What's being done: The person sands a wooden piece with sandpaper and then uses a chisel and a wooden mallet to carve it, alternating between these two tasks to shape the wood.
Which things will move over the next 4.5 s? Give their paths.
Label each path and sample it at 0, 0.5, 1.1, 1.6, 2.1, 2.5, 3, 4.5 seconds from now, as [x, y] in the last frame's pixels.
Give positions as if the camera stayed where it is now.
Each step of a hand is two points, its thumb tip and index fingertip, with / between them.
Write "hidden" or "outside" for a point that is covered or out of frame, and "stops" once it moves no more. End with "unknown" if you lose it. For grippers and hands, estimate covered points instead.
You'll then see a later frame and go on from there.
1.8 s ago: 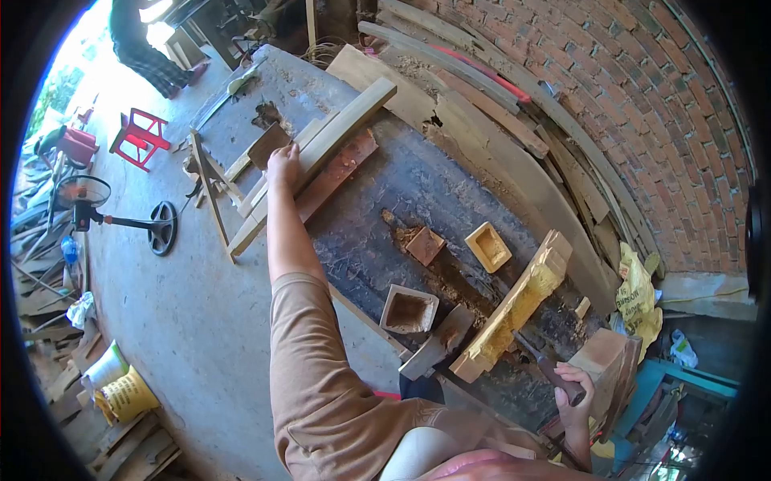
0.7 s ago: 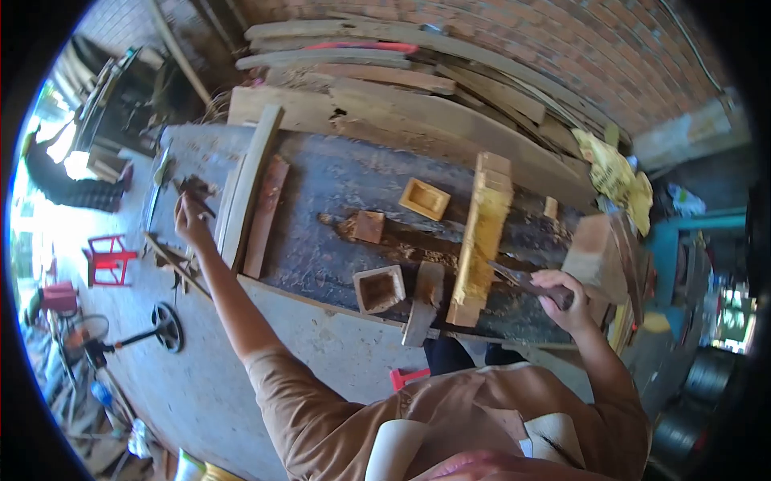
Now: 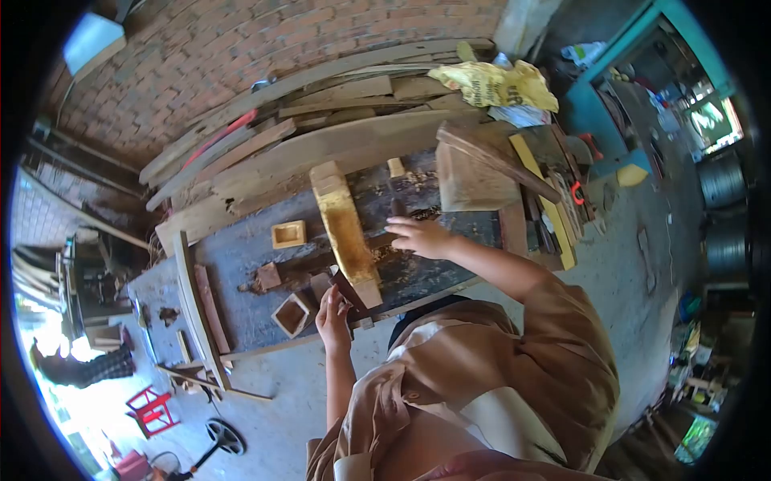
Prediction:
folded dark sandpaper: [348, 292] [387, 273] [467, 245] [555, 257] [574, 244] [574, 239] [571, 247] [608, 249]
dark-handled chisel: [396, 209] [407, 231] stops
flat yellow wooden slat: [545, 202] [545, 202] [545, 202] [545, 202] [545, 202] [545, 202] [545, 202] [584, 180]
reddish-brown wooden plank: [512, 222] [512, 222] [512, 222] [512, 222] [518, 203] [527, 203] [507, 206] [516, 219]
left hand: [329, 298]/[335, 287] [371, 278]/[373, 267] [449, 238]/[461, 234] [520, 251]/[495, 232] [535, 252]/[511, 222] [542, 243]/[534, 230] [521, 262]/[499, 234] [616, 218]/[629, 207]
right hand: [402, 248]/[394, 240] [420, 260]/[402, 264] [469, 279]/[472, 248] [560, 255]/[558, 247] [581, 239]/[578, 233] [581, 233]/[578, 228] [578, 240]/[575, 239] [617, 256]/[609, 253]

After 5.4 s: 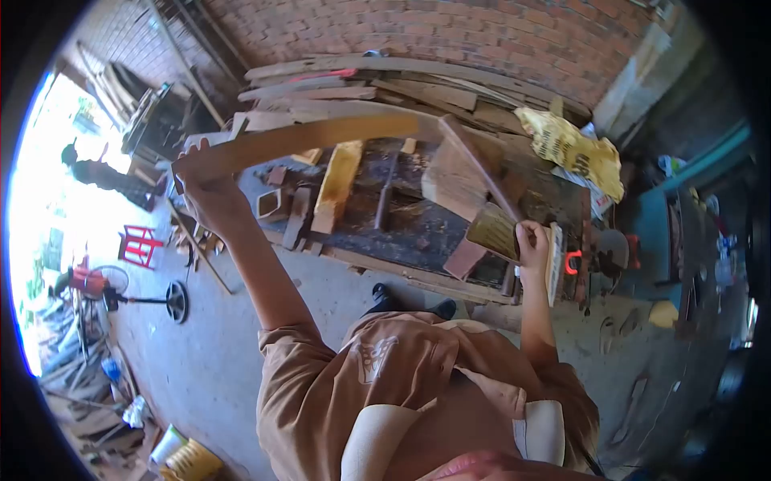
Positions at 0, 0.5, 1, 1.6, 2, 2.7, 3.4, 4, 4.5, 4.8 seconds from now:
folded dark sandpaper: [494, 232] [350, 179] [326, 154] [328, 141] [332, 142] [369, 152] [333, 141] [370, 165] [375, 142] [339, 132]
flat yellow wooden slat: [307, 136] [276, 185] [293, 169] [307, 164] [313, 170] [326, 173] [330, 171] [335, 177] [335, 161] [326, 168]
left hand: [184, 173]/[186, 153] [193, 215]/[205, 191] [230, 182]/[242, 160] [247, 165]/[261, 147] [249, 172]/[263, 154] [267, 176]/[276, 157] [271, 172]/[286, 153] [278, 152]/[300, 157] [271, 146]/[297, 148] [281, 154]/[306, 147]
right hand: [519, 226]/[520, 226] [368, 177]/[369, 169] [339, 156]/[335, 153] [329, 155]/[334, 146] [338, 150]/[339, 152] [373, 162]/[379, 175] [344, 148]/[343, 162] [377, 167]/[379, 184] [384, 143]/[381, 153] [349, 146]/[341, 149]

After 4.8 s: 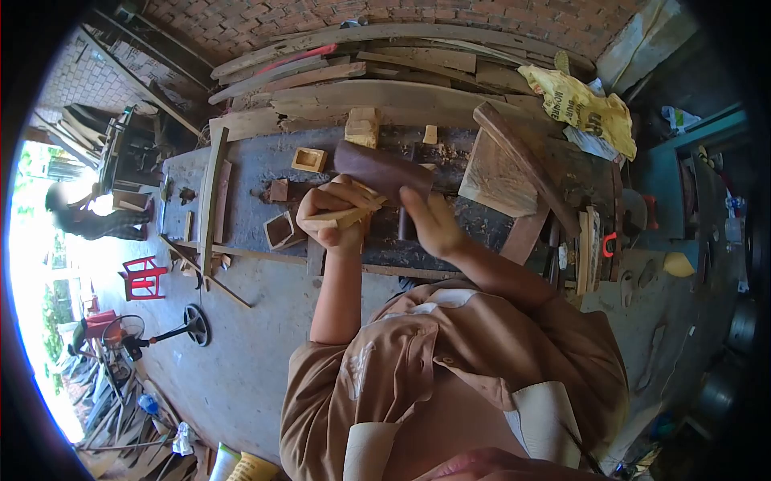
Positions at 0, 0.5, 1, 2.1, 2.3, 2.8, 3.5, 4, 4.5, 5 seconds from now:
folded dark sandpaper: [382, 171] [393, 172] [395, 163] [428, 155] [411, 159] [370, 163] [405, 161] [368, 170] [363, 171] [395, 163]
flat yellow wooden slat: [363, 210] [378, 200] [361, 199] [379, 191] [354, 188] [349, 191] [367, 202] [351, 203] [341, 207] [353, 204]
left hand: [322, 246]/[344, 206] [332, 255]/[343, 212] [303, 251]/[320, 210] [312, 258]/[333, 211] [280, 241]/[306, 202] [276, 248]/[301, 205] [315, 270]/[337, 220] [291, 264]/[316, 215] [291, 258]/[310, 213] [299, 262]/[320, 216]
right hand: [405, 194]/[388, 192] [425, 186]/[402, 203] [410, 182]/[408, 188] [424, 168]/[434, 182] [416, 174]/[414, 183] [388, 175]/[389, 188] [411, 167]/[415, 184] [388, 181]/[384, 192] [389, 188]/[373, 187] [406, 177]/[400, 181]

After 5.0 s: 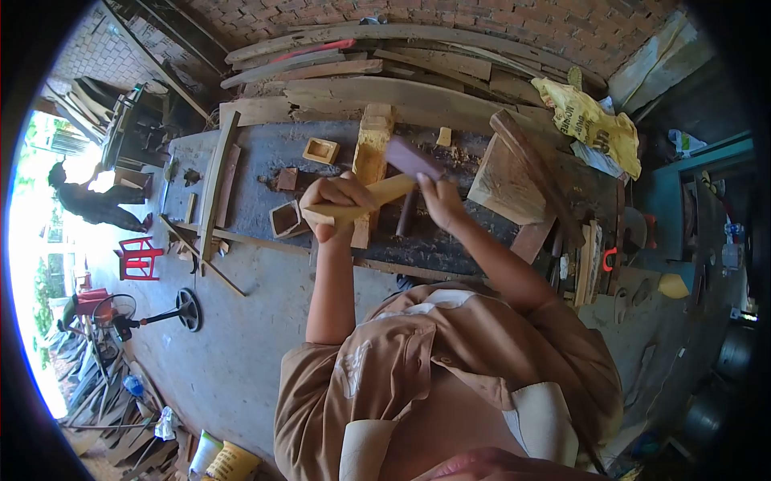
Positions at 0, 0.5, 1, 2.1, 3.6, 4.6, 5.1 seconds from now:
folded dark sandpaper: [413, 160] [425, 165] [433, 158] [325, 201] [324, 196] [303, 221] [315, 211]
flat yellow wooden slat: [378, 194] [394, 197] [361, 191] [294, 234] [297, 252] [304, 269] [311, 261]
left hand: [320, 247]/[342, 203] [342, 265]/[367, 215] [289, 238]/[315, 203] [223, 294]/[253, 270] [257, 305]/[277, 280] [274, 311]/[290, 286] [281, 309]/[293, 286]
right hand: [424, 174]/[416, 178] [434, 176]/[429, 180] [434, 170]/[441, 186] [336, 222]/[327, 217] [335, 200]/[348, 210] [318, 225]/[321, 227] [332, 217]/[328, 220]

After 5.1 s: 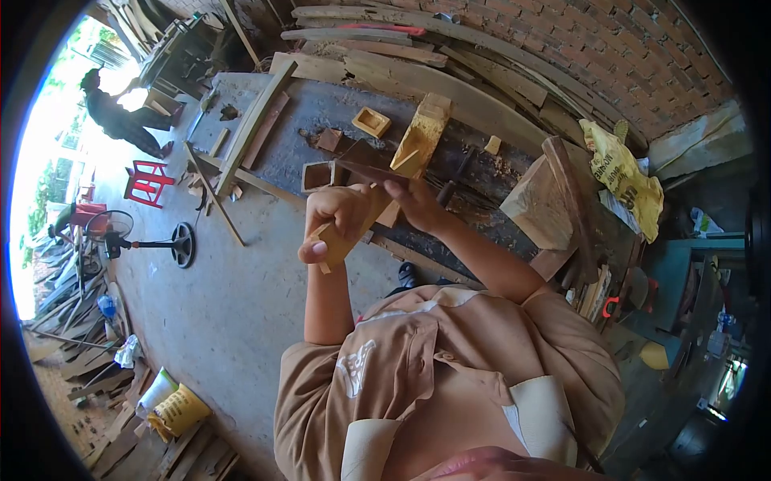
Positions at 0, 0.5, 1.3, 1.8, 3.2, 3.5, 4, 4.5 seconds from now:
folded dark sandpaper: [371, 170] [405, 148] [393, 152] [391, 142] [407, 144] [395, 146] [379, 160] [378, 167]
flat yellow wooden slat: [369, 212] [379, 200] [378, 189] [380, 175] [400, 166] [390, 168] [377, 174] [319, 214]
left hand: [324, 252]/[338, 233] [316, 246]/[332, 230] [312, 249]/[328, 232] [306, 235]/[323, 222] [321, 223]/[339, 208] [315, 222]/[333, 207] [308, 221]/[331, 204] [298, 239]/[332, 219]
right hand: [390, 180]/[379, 183] [407, 152]/[410, 159] [403, 166]/[402, 167] [407, 149]/[401, 154] [414, 153]/[418, 165] [407, 156]/[405, 161] [402, 168]/[394, 159] [377, 192]/[369, 172]

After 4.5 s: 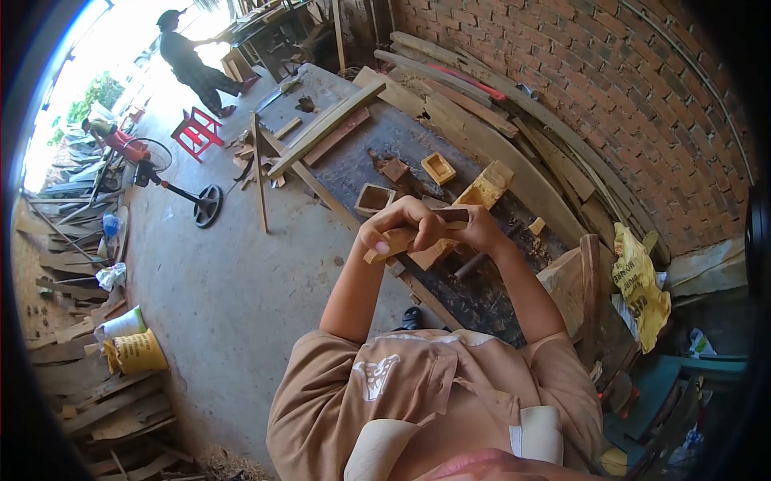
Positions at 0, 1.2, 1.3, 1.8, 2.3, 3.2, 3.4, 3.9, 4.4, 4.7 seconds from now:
folded dark sandpaper: [448, 214] [438, 199] [441, 201] [445, 208] [450, 210] [444, 208] [442, 202] [445, 200] [446, 204] [450, 206]
flat yellow wooden slat: [406, 237] [428, 219] [430, 218] [426, 221] [421, 225] [423, 221] [427, 218] stops
left hand: [382, 252]/[412, 246] [434, 201]/[414, 206] [431, 204]/[411, 209] [417, 205]/[396, 212] [417, 218]/[395, 221] [426, 209]/[406, 211] [427, 207]/[407, 209] [434, 206]/[412, 206] stops
right hand: [440, 235]/[438, 215] [461, 222]/[449, 236] [462, 225]/[452, 236] [457, 224]/[451, 221] [458, 220]/[457, 221] [465, 213]/[452, 223] [462, 205]/[452, 218] [466, 204]/[458, 218] [462, 203]/[458, 218] [470, 214]/[457, 226]

